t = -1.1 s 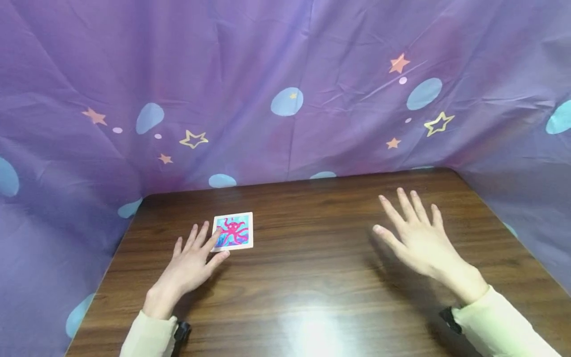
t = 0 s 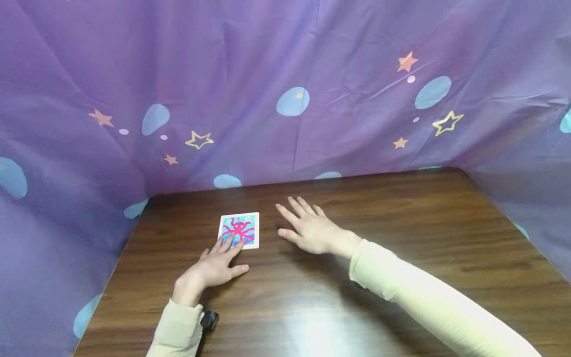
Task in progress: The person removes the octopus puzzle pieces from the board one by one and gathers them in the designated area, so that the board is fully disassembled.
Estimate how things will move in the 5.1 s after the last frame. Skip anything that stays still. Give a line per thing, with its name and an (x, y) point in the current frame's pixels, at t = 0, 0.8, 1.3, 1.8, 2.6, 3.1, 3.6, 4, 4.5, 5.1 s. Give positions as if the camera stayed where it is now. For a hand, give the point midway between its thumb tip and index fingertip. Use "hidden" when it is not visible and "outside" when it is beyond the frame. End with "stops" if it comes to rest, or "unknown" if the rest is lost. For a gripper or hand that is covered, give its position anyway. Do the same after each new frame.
blue and pink corner puzzle piece: (228, 222) (228, 222) (228, 222) (228, 222) (226, 220) (226, 219) (228, 213) (232, 206) (256, 203) (286, 209)
right hand: (286, 216) (245, 213) (240, 218) (239, 219) (238, 219) (238, 215) (241, 209) (245, 201) (269, 199) (297, 205)

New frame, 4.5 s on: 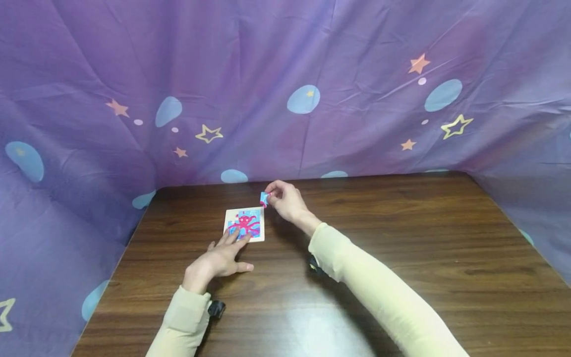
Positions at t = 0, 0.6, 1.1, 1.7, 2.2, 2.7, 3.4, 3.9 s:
blue and pink corner puzzle piece: (264, 198) (293, 206) (319, 206) (329, 206) (327, 207) (326, 206) hidden hidden
right hand: (276, 196) (303, 203) (329, 202) (339, 202) (336, 204) (336, 201) (331, 205) (311, 213)

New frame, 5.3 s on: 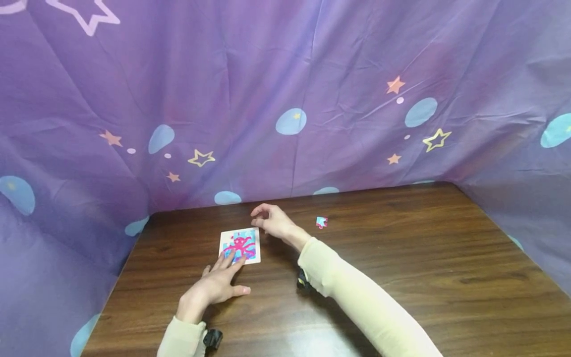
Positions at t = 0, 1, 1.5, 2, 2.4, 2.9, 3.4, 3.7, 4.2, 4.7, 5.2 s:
puzzle piece with octopus head: (239, 236) (239, 236) (238, 236) (238, 235) (238, 233) (241, 228) (257, 219) (278, 214) (316, 209) (338, 209) (355, 212)
right hand: (261, 219) (248, 230) (247, 235) (247, 235) (248, 229) (253, 225) (268, 216) (289, 211) (326, 205) (348, 207) (364, 210)

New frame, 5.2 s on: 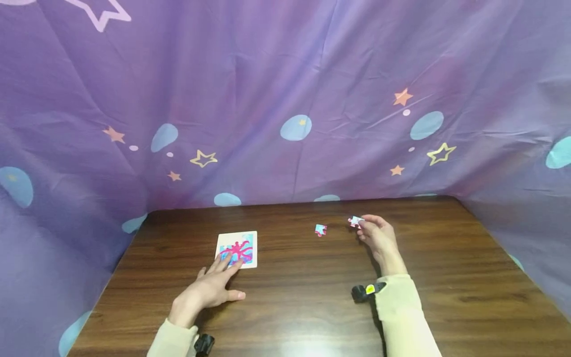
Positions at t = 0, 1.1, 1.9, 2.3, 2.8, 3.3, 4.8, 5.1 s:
puzzle piece with octopus head: (356, 221) (344, 228) stops
right hand: (365, 219) (356, 222) (346, 217) (314, 224) (276, 236) (258, 237) (255, 245) (255, 243)

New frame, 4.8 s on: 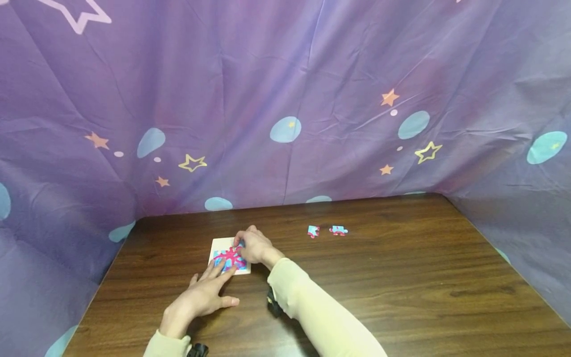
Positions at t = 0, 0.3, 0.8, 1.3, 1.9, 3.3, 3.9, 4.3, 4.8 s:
light blue corner puzzle piece: (239, 247) (239, 246) (242, 246) (247, 236) (282, 225) (369, 223) (367, 228) stops
right hand: (248, 248) (248, 246) (249, 243) (257, 231) (291, 221) (378, 218) (375, 221) (379, 217) (356, 205)

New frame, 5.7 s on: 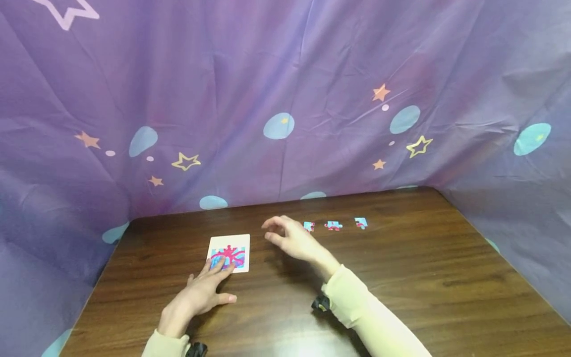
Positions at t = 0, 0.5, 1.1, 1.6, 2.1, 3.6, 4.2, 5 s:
edge puzzle piece with tentacles: (216, 253) (216, 253) (216, 253) (216, 254) (216, 252) (279, 238) (310, 246) (310, 247)
right hand: (273, 230) (243, 238) (227, 247) (226, 254) (226, 246) (289, 234) (319, 242) (319, 240)

